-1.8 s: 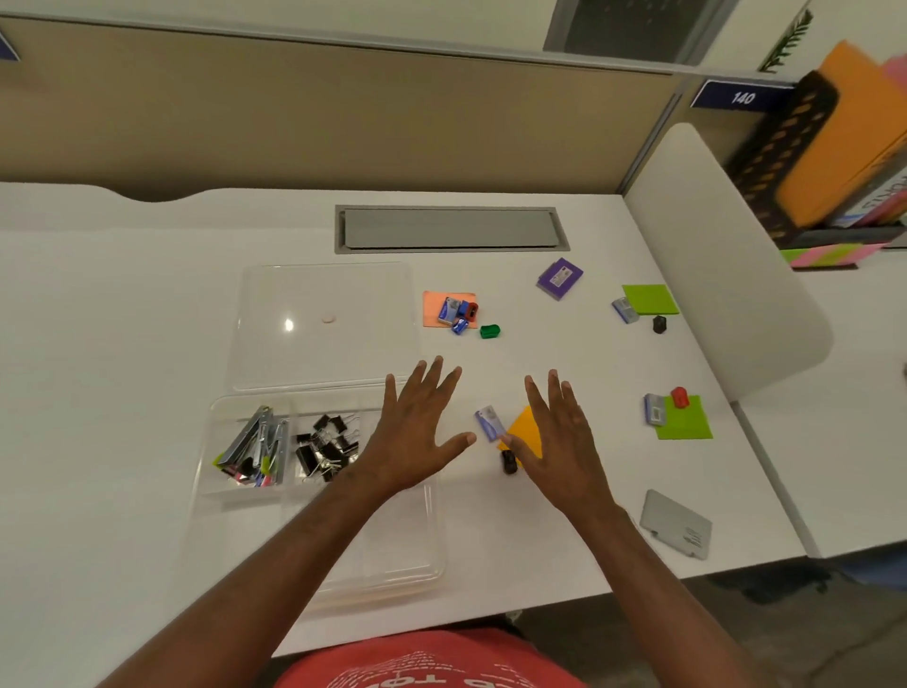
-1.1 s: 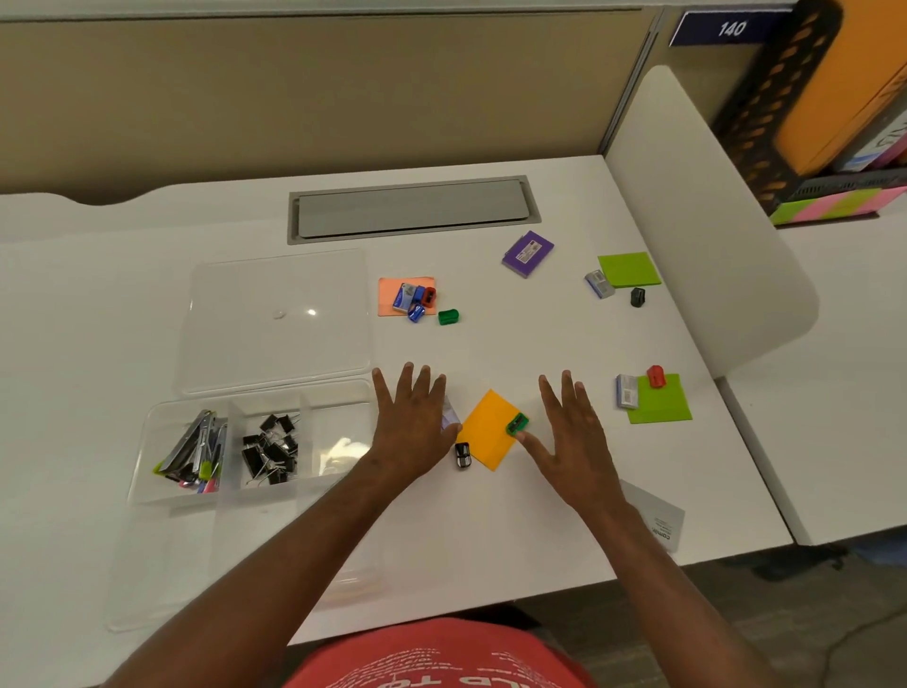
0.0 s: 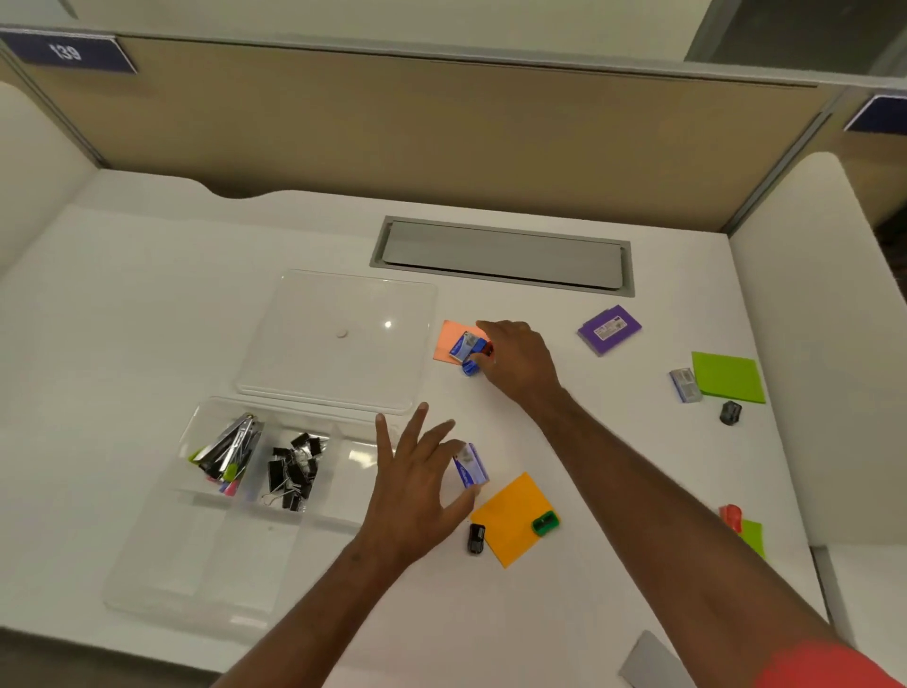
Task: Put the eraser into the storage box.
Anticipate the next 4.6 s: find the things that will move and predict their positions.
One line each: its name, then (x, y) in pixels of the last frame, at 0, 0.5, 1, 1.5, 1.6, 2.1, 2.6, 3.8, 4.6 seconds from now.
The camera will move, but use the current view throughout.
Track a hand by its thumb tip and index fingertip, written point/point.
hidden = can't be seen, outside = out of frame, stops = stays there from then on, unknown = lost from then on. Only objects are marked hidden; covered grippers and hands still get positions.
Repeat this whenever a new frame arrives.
blue and white eraser: (469, 465) (404, 446) (365, 458) (351, 481) stops
blue and white eraser: (463, 348) (457, 345) (454, 388) (372, 457) (363, 473) stops
blue and white eraser: (686, 527) (686, 527) (686, 527) (686, 527) (686, 527) (686, 527) (686, 527) (687, 527) (661, 493)
left hand: (476, 483)/(458, 450) (406, 462)/(390, 433) (357, 489)/(349, 449) (322, 489)/(320, 428) (323, 486)/(317, 425) (370, 475)/(367, 410) (458, 477)/(456, 406) (686, 552)/(692, 493) (672, 514)/(657, 466)
right hand: (474, 354)/(484, 323) (454, 356)/(459, 327) (438, 407)/(453, 371) (354, 479)/(359, 421) (353, 479)/(357, 424) (392, 467)/(416, 406) (487, 475)/(518, 417) (740, 517)/(766, 476) (693, 393)/(671, 366)

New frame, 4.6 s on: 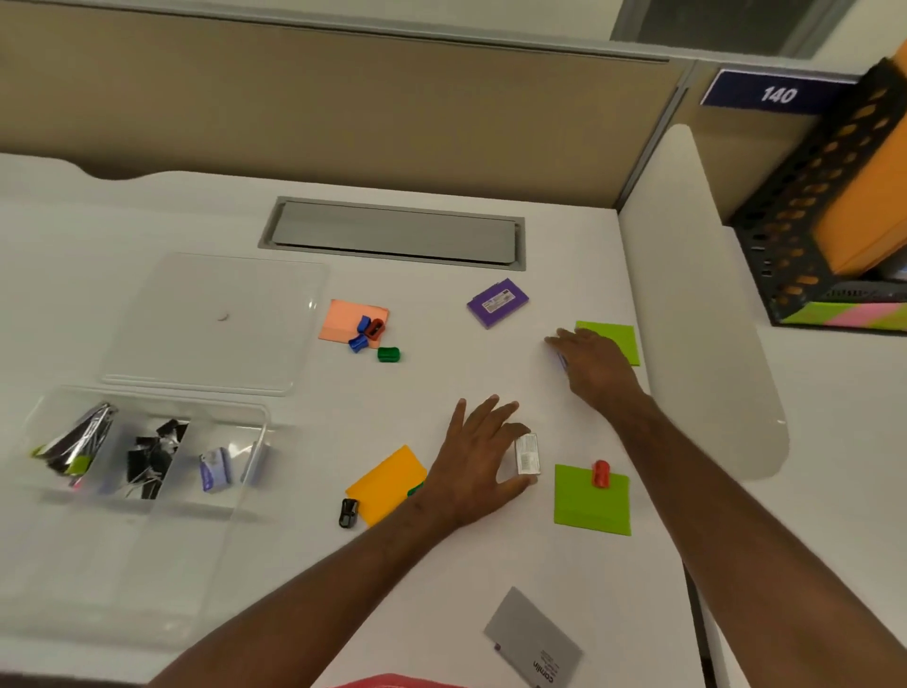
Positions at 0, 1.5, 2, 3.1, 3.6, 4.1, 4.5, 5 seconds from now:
blue and white eraser: (527, 454) (246, 439) stops
blue and white eraser: (560, 357) (323, 398) (242, 453) (251, 457) stops
black sharpener: (347, 512) (347, 512) (347, 512) (347, 512) (349, 519) (359, 506) (364, 408) hidden
green sharpener: (415, 491) (415, 491) (415, 491) hidden (415, 495) (423, 489) (457, 434) (559, 441)
left hand: (532, 473)/(523, 428) (230, 462)/(237, 413) (216, 470)/(220, 398) (295, 510)/(309, 432) (337, 537)/(345, 502) (347, 518)/(358, 494) (368, 416)/(373, 375) (397, 365)/(389, 345)
right hand: (569, 359)/(552, 335) (295, 414)/(310, 387) (213, 453)/(230, 408) (360, 470)/(375, 425) (406, 497)/(418, 457) (403, 500)/(413, 465) (465, 428)/(451, 405) (533, 423)/(527, 420)

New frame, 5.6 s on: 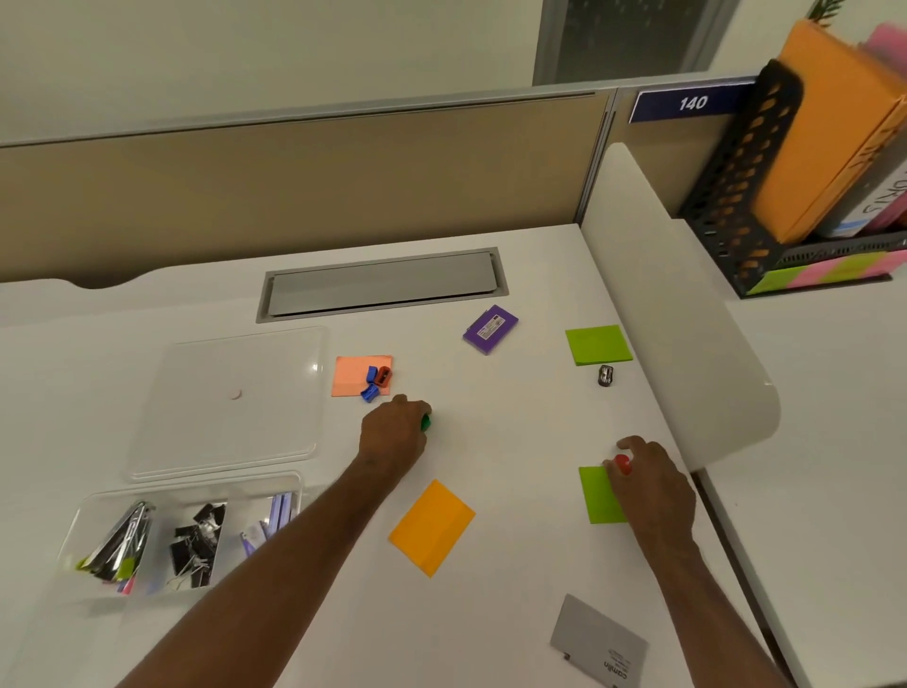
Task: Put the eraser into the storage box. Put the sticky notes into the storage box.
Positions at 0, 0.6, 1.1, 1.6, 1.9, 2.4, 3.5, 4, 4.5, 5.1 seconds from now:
black sharpener: hidden (429, 460) (298, 517) (260, 611) (234, 634) stops
green sharpener: (573, 451) (569, 458) (457, 474) (337, 515) (316, 550) (267, 603) stops
green sharpener: (427, 420) (438, 453) (301, 507) (264, 600) (260, 617) (229, 662) stops
red sharpener: (622, 462) (546, 446) (426, 464) (302, 511) (282, 549) (240, 604) stops
left hand: (419, 426)/(424, 405) (443, 471)/(442, 442) (294, 534)/(292, 500) (229, 639)/(245, 591) (199, 646)/(216, 593) (163, 608)/(171, 572) (327, 513)/(311, 443) (459, 488)/(445, 420) (497, 465)/(483, 406) (424, 411)/(400, 376)
right hand: (612, 462)/(623, 450) (535, 451)/(541, 446) (403, 476)/(404, 467) (255, 532)/(255, 524) (228, 578)/(228, 568) (202, 591)/(211, 569) (361, 514)/(400, 443) (504, 486)/(538, 427) (568, 430)/(595, 390) (581, 403)/(601, 382)

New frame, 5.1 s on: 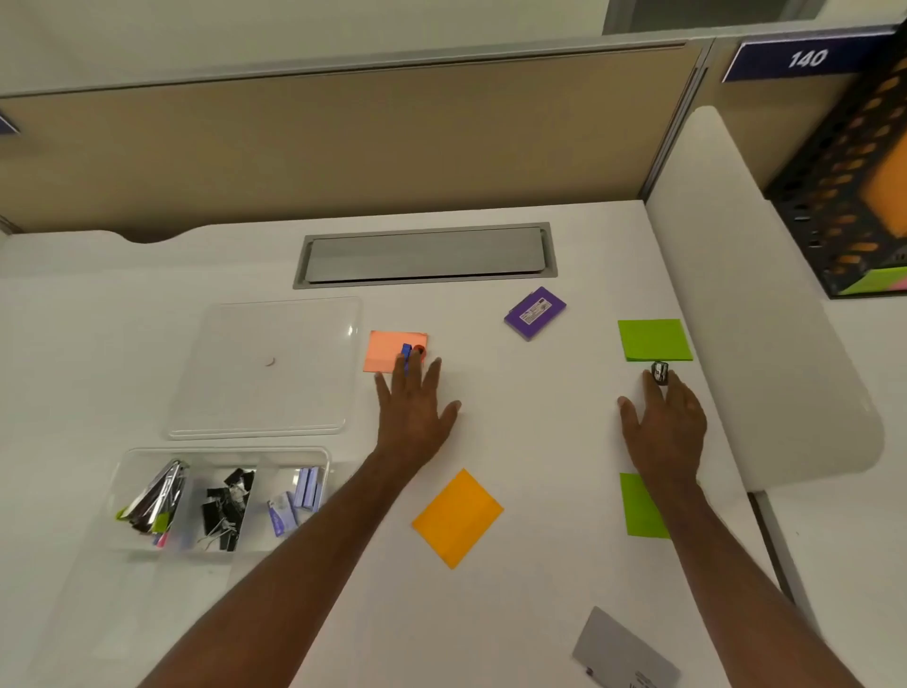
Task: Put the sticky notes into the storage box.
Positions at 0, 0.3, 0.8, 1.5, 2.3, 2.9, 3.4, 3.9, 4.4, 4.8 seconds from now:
black sharpener: (659, 372) (660, 373) (660, 376) (460, 378) (439, 409) hidden hidden (359, 423) (288, 532) (284, 591)
red sharpener: (418, 350) (420, 348) (444, 371) (393, 385) (360, 433) (303, 475) (237, 513) (235, 537) (268, 589) (290, 604)
blue sharpener: (405, 350) (406, 351) (434, 378) (430, 375) (435, 390) hidden hidden (356, 401) (280, 502) (277, 576)
blue sharpener: (402, 371) (402, 371) (402, 371) (402, 371) (402, 371) (400, 372) (400, 371) (368, 394) (295, 496) (286, 557)
left hand: (457, 397)/(434, 357) (438, 375)/(421, 347) (446, 373)/(448, 360) (400, 395)/(395, 383) (361, 454)/(354, 449) (303, 500)/(270, 463) (233, 537)/(194, 494) (221, 563)/(206, 525) (237, 621)/(240, 576) (228, 581)/(228, 526)
right hand: (629, 403)/(654, 382) (634, 401)/(657, 381) (640, 404)/(653, 378) (446, 374)/(456, 347) (429, 396)/(437, 386) (413, 372)/(408, 363) (404, 376)/(400, 365) (347, 412)/(343, 402) (262, 524)/(247, 507) (236, 581)/(247, 557)

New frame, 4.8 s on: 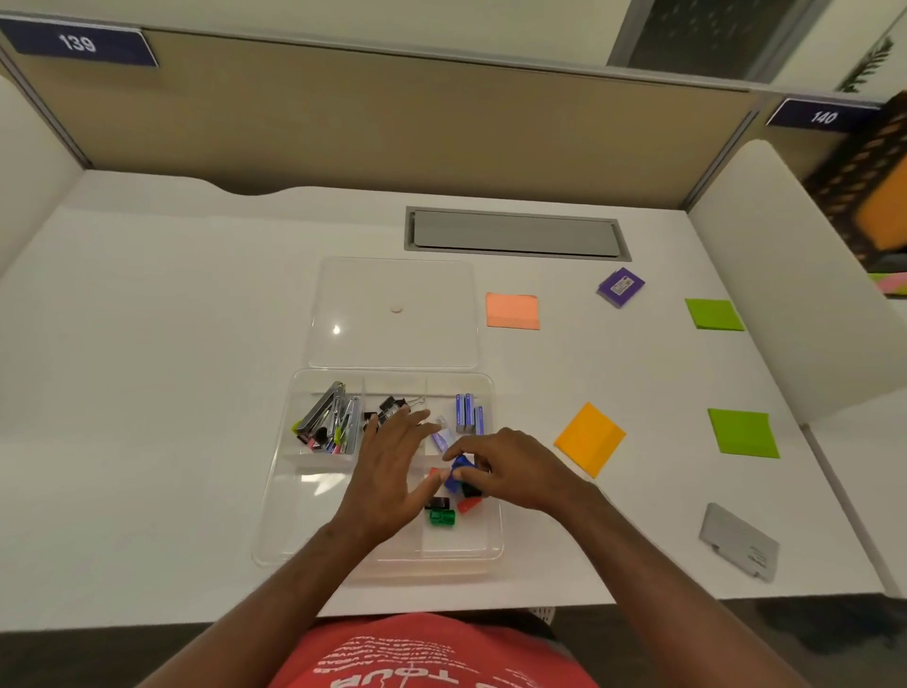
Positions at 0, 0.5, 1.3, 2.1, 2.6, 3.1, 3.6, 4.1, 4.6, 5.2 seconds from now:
black sharpener: (471, 488) (435, 511) stops
blue sharpener: (462, 464) (440, 478) stops
green sticky note pad: (743, 433) (743, 433) (743, 433) (743, 433) (758, 432) (748, 433) (714, 417) (665, 383) (568, 400) (421, 407)
green sticky note pad: (714, 314) (714, 314) (714, 314) (714, 314) (714, 314) (714, 314) (712, 308) (708, 340) (655, 374) (449, 324)
left hand: (444, 468)/(437, 424) (465, 431)/(455, 381) (609, 411)/(598, 358) (733, 443)/(725, 394) (748, 455)/(737, 400) (737, 442)/(727, 420) (709, 411)/(700, 409) (656, 374)/(654, 377) (560, 389)/(559, 391) (408, 399)/(417, 399)
right hand: (452, 468)/(446, 455) (495, 416)/(491, 389) (633, 401)/(652, 358) (768, 436)/(783, 397) (815, 429)/(827, 391) (761, 342)/(767, 312) (708, 318)/(733, 309) (700, 347)/(736, 325) (682, 368)/(684, 357) (495, 319)/(472, 314)

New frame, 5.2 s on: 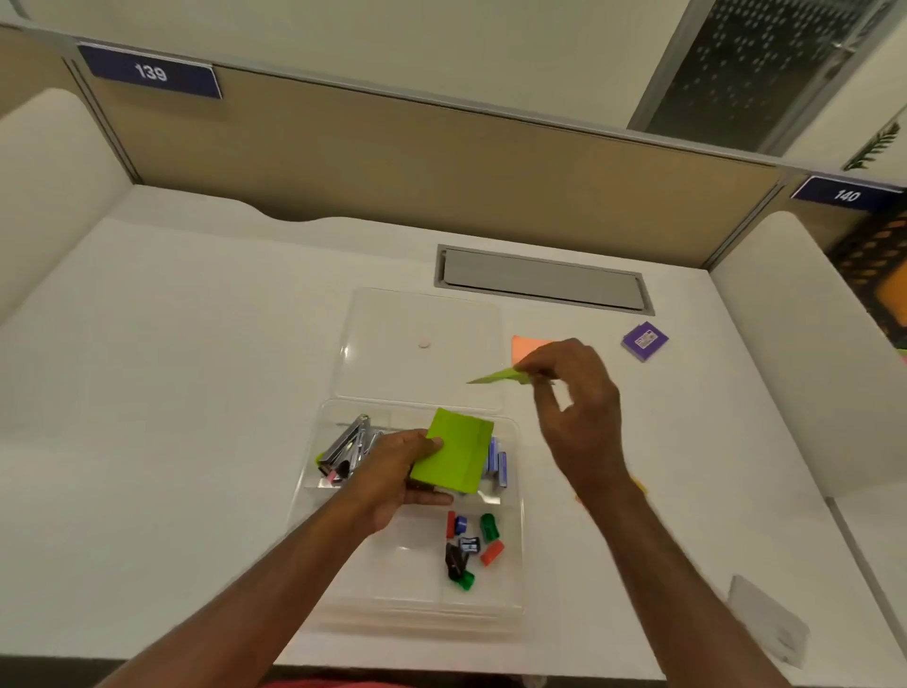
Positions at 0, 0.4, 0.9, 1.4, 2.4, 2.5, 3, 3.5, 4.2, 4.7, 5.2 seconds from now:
green sticky note pad: (453, 451) (416, 431) (400, 426) (373, 445) (388, 523) (378, 507) (389, 508) (408, 547) stops
green sticky note pad: (502, 376) (402, 414) (402, 416) (414, 434) (385, 573) (385, 573) (385, 573) hidden hidden hidden hidden
left hand: (440, 442)/(449, 442) (382, 402)/(414, 415) (397, 414)/(397, 408) (362, 424)/(373, 432) (380, 490)/(381, 498) (363, 476)/(367, 486) (373, 493)/(370, 482) (396, 472)/(398, 466) (580, 490)/(571, 430) (622, 515)/(601, 446) (619, 507)/(598, 428)
right hand: (542, 372)/(522, 367) (440, 453)/(433, 460) (422, 400)/(434, 385) (441, 421)/(448, 416) (441, 489)/(440, 497) (431, 513)/(431, 521) (421, 501)/(435, 508) (470, 458)/(470, 455) (592, 446)/(602, 407) (586, 392)/(590, 362) (556, 369)/(552, 334)

